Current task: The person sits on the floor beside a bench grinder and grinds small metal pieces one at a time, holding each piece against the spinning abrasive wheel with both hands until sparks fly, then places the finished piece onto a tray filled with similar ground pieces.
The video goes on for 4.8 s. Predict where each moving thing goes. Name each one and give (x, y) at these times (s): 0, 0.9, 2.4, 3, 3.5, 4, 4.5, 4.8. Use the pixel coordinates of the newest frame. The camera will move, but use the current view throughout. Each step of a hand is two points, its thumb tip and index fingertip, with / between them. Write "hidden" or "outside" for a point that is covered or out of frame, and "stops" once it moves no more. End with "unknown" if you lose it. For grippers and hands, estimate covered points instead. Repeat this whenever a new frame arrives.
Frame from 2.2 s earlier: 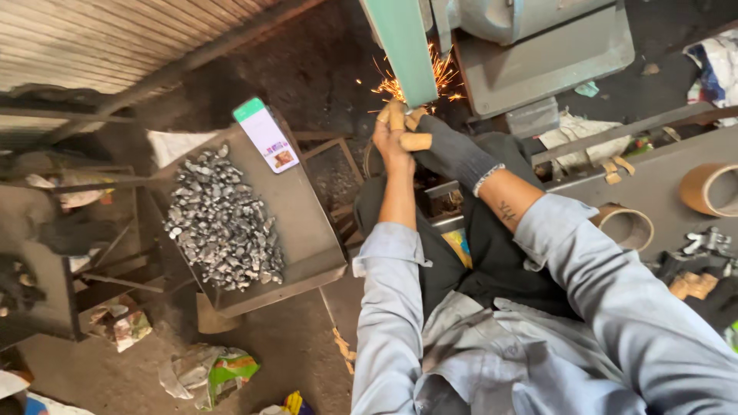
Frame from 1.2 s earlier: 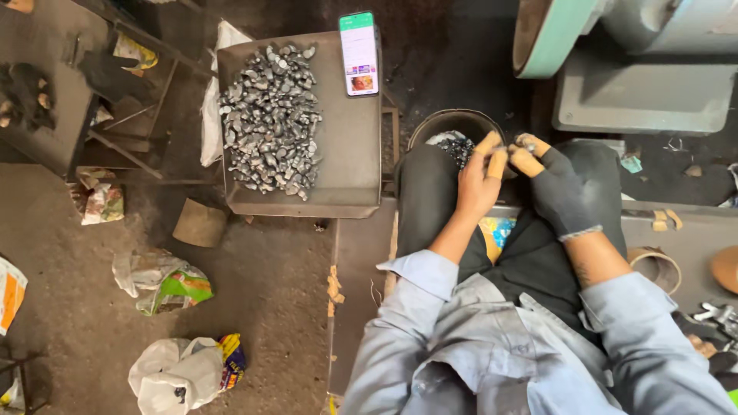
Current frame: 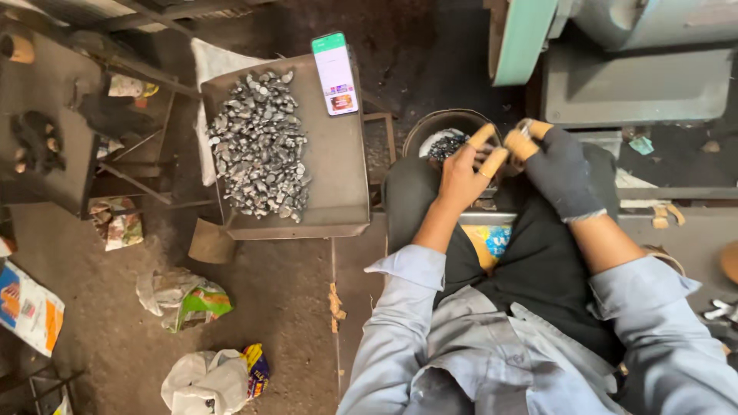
small shiny metal piece: (521, 130) (510, 107) hidden hidden hidden hidden hidden hidden
small shiny metal piece: hidden hidden hidden (457, 169) (508, 142) (497, 124) (505, 150) (478, 100)
left hand: (509, 154)/(502, 132) (513, 134)/(515, 122) (342, 129)/(334, 115) (435, 166)/(441, 148) (507, 156)/(510, 166) (491, 131)/(498, 134) (509, 153)/(498, 128) (466, 97)/(468, 85)
right hand: (506, 143)/(508, 139) (504, 122)/(499, 127) (464, 159)/(467, 140) (456, 187)/(447, 167) (513, 159)/(493, 149) (487, 138)/(488, 125) (512, 136)/(497, 142) (473, 116)/(466, 111)

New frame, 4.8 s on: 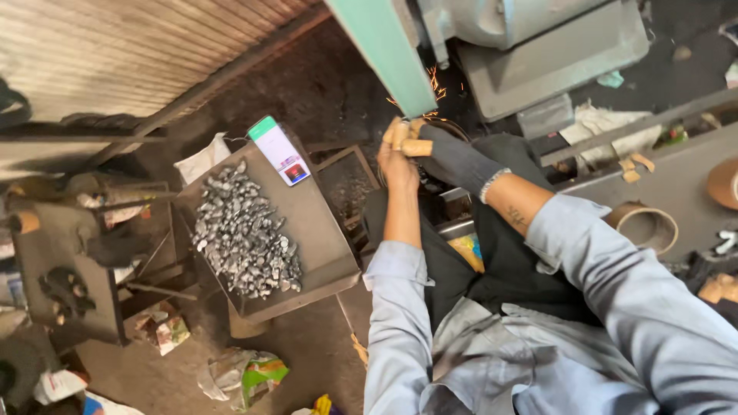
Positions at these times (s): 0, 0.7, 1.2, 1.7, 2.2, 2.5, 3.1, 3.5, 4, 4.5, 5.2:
small shiny metal piece: (408, 124) (428, 118) (432, 128) (406, 125) hidden hidden hidden hidden hidden hidden hidden
small shiny metal piece: hidden hidden hidden hidden hidden (393, 170) (429, 121) (435, 146) (422, 128) (435, 149) (439, 118)
left hand: (399, 124)/(397, 112) (446, 134)/(450, 131) (436, 145)/(436, 132) (395, 115)/(395, 105) (291, 211)/(284, 197) (390, 176)/(380, 166) (432, 121)/(442, 114) (438, 162)/(442, 162) (424, 135)/(417, 119) (455, 159)/(449, 152) (451, 124)/(440, 115)
right hand: (406, 144)/(401, 139) (425, 127)/(426, 138) (431, 135)/(424, 136) (404, 140)/(390, 136) (407, 208)/(410, 185) (411, 170)/(396, 178) (422, 139)/(422, 136) (435, 172)/(432, 137) (427, 140)/(415, 141) (438, 161)/(439, 146) (425, 127)/(435, 123)

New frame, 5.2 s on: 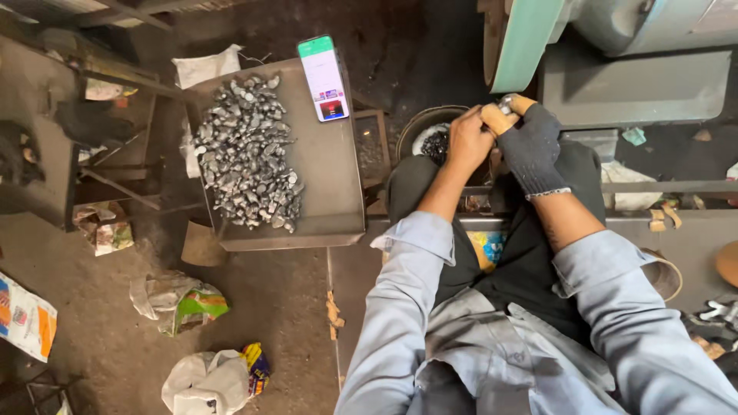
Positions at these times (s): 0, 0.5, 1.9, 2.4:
small shiny metal piece: (505, 107) (484, 101) hidden hidden
small shiny metal piece: hidden hidden (472, 153) (502, 140)
left hand: (511, 118)/(502, 105) (479, 85)/(476, 74) (459, 159)/(453, 135) (490, 151)/(501, 155)
right hand: (494, 110)/(500, 110) (490, 110)/(476, 99) (473, 167)/(463, 156) (513, 153)/(491, 141)

